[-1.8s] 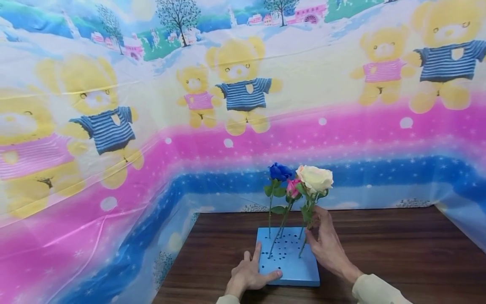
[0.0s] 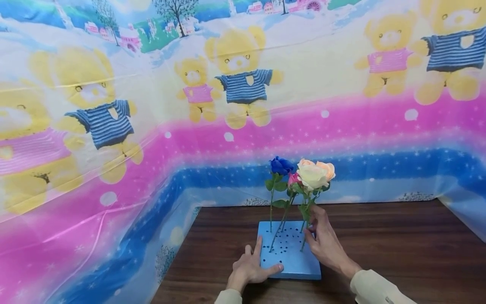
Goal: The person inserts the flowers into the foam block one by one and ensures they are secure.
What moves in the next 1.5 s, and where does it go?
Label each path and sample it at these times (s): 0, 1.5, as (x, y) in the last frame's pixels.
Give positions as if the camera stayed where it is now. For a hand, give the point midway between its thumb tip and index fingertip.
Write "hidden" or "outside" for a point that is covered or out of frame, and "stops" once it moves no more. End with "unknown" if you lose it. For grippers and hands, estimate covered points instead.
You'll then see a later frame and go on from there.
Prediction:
right hand: (298, 215) (326, 229)

